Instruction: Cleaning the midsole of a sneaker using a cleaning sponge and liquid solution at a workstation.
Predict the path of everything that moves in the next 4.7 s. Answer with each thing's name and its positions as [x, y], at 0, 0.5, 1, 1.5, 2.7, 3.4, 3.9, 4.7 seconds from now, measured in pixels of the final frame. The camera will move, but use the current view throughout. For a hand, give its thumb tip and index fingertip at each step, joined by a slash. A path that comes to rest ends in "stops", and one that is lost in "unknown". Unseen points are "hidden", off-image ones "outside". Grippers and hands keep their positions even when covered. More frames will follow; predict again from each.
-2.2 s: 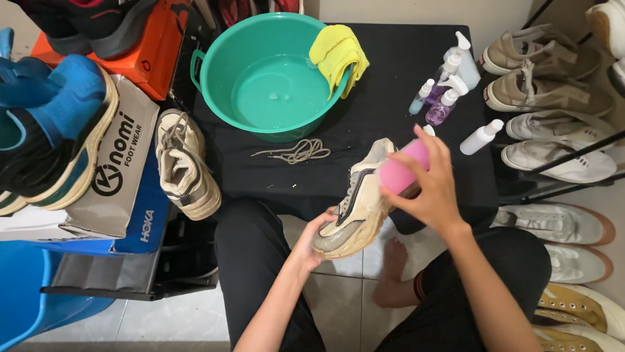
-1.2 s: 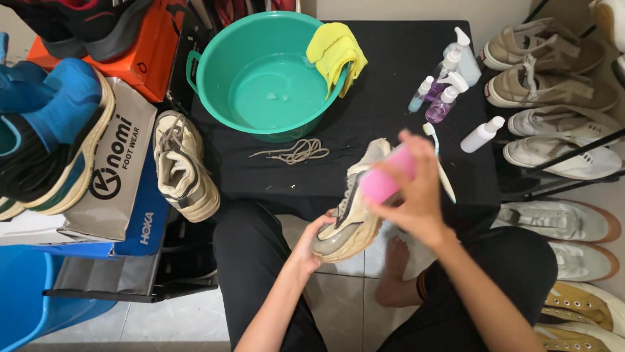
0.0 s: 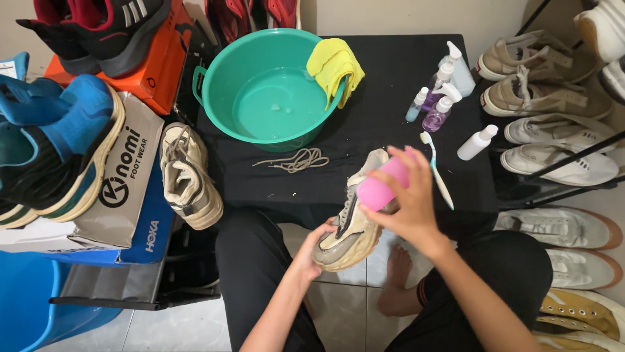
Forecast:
pink scrub brush: [383, 183] [407, 172] [402, 173] [368, 191] [380, 183] [403, 167] [388, 178] [394, 177]
right hand: [360, 206]/[369, 174] [381, 188]/[399, 157] [375, 189]/[393, 160] [344, 211]/[355, 180] [360, 199]/[375, 171] [374, 178]/[395, 149] [363, 191]/[379, 165] [367, 191]/[396, 159]

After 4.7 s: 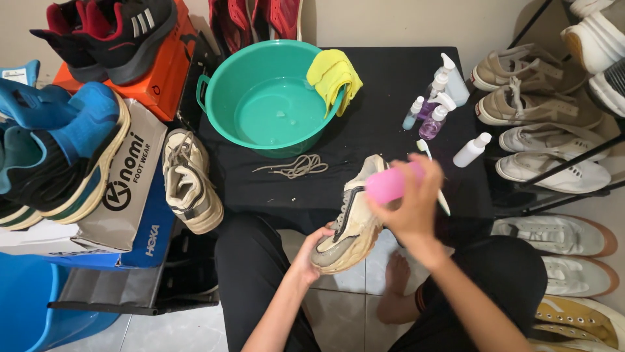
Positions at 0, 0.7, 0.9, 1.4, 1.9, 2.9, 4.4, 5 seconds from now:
cream and gray sneaker: [355, 219] [356, 217] [350, 214] [352, 216] [356, 216] [336, 204] [337, 202] [343, 199]
pink scrub brush: [393, 183] [402, 173] [384, 188] [386, 191] [401, 175] [364, 239] [358, 247] [370, 242]
left hand: [335, 228]/[339, 223] [332, 227]/[339, 231] [332, 228]/[339, 233] [335, 227]/[342, 234] [335, 226]/[343, 225] [318, 229]/[314, 210] [310, 220]/[311, 207] [321, 226]/[317, 208]
right hand: [366, 196]/[394, 165] [378, 195]/[408, 158] [362, 213]/[379, 175] [361, 216]/[381, 179] [377, 191]/[403, 160] [342, 263]/[362, 225] [341, 279]/[351, 238] [355, 273]/[367, 230]

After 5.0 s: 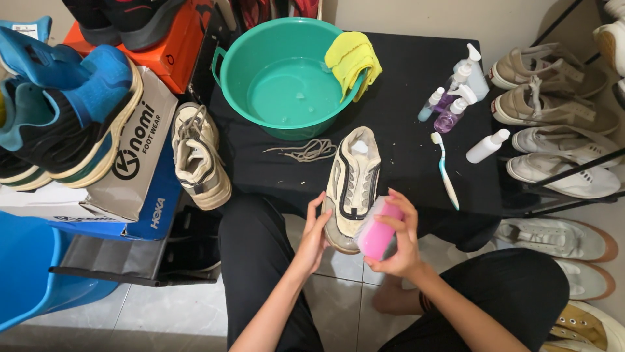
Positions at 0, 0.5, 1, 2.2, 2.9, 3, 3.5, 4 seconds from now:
pink scrub brush: [379, 229] [387, 223] [390, 221] [409, 198] [411, 195] [413, 188] [347, 90] [299, 91]
left hand: [330, 210]/[326, 193] [344, 225]/[329, 191] [349, 229]/[329, 191] [371, 236]/[305, 191] [345, 228]/[304, 201] [344, 229]/[305, 202] [329, 220]/[334, 205] [319, 217]/[340, 207]
right hand: [361, 259]/[377, 217] [369, 254]/[387, 210] [372, 253]/[390, 208] [438, 209]/[414, 183] [455, 191]/[405, 180] [458, 184]/[406, 171] [344, 104]/[353, 67] [309, 87]/[310, 79]

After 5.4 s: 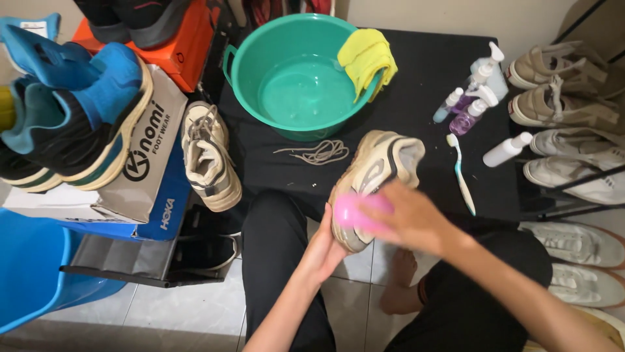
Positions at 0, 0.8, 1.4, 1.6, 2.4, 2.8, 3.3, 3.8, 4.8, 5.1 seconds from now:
pink scrub brush: [360, 211] [359, 228] [401, 185] [392, 188] [368, 224] [373, 230] [369, 202] [366, 222] [378, 212] [390, 179]
left hand: [328, 200]/[350, 199] [328, 201]/[347, 202] [353, 214]/[334, 190] [352, 213]/[335, 191] [369, 248]/[339, 190] [310, 202]/[339, 186] [309, 201]/[339, 189] [310, 198]/[340, 187] [329, 199]/[341, 189] [354, 216]/[337, 188]
right hand: [362, 225]/[372, 205] [368, 242]/[359, 220] [402, 200]/[405, 168] [392, 206]/[392, 173] [375, 241]/[361, 223] [385, 234]/[370, 213] [376, 219]/[366, 197] [377, 240]/[365, 224] [380, 235]/[377, 201] [389, 194]/[388, 171]

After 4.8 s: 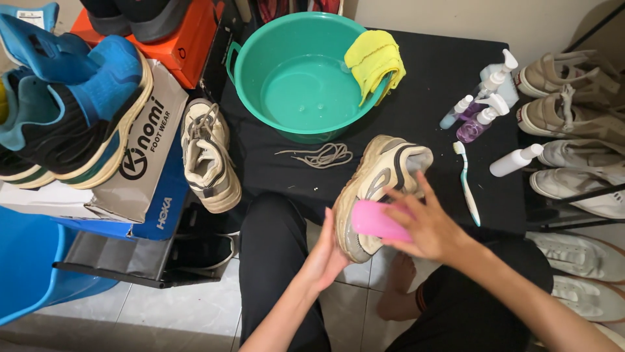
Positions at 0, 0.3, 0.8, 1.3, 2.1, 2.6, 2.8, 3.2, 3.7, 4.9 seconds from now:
pink scrub brush: [381, 221] [394, 187] [405, 177] [406, 188] [485, 165] [394, 253] [397, 253] [400, 258] stops
left hand: [331, 206]/[343, 195] [357, 224]/[339, 194] [362, 231]/[345, 195] [358, 230]/[342, 195] [360, 233]/[337, 203] [358, 245]/[328, 210] [361, 248]/[330, 212] stops
right hand: [382, 246]/[381, 210] [393, 202]/[393, 179] [400, 191]/[413, 172] [400, 201]/[408, 181] [505, 172]/[485, 155] [396, 264]/[383, 201] [399, 261]/[383, 198] [401, 267]/[379, 206] [400, 268]/[378, 201] [404, 271]/[383, 201]

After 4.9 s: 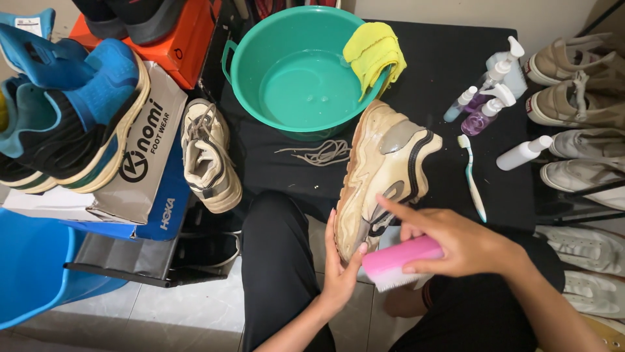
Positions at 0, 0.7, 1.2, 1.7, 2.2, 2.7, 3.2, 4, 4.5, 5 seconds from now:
cream and gray sneaker: [380, 178] [382, 178] [379, 178] [377, 180] [375, 180] [372, 184] [388, 201] [388, 197] stops
pink scrub brush: [401, 261] [393, 273] [406, 225] [411, 215] [418, 196] [416, 167] [463, 145] [433, 128] [442, 131] [446, 142]
left hand: [363, 246]/[331, 212] [364, 247]/[333, 212] [362, 245]/[331, 211] [360, 246]/[329, 211] [358, 242]/[328, 208] [356, 241]/[327, 207] [356, 233]/[382, 222] [342, 226]/[365, 222] [336, 222]/[347, 215] [350, 232]/[344, 214]
right hand: [403, 271]/[381, 200] [393, 281]/[366, 213] [399, 252]/[408, 194] [404, 227]/[433, 196] [419, 218]/[439, 179] [410, 191]/[416, 148] [450, 166]/[491, 127] [451, 125]/[430, 121] [447, 132]/[437, 126] [450, 148]/[456, 131]

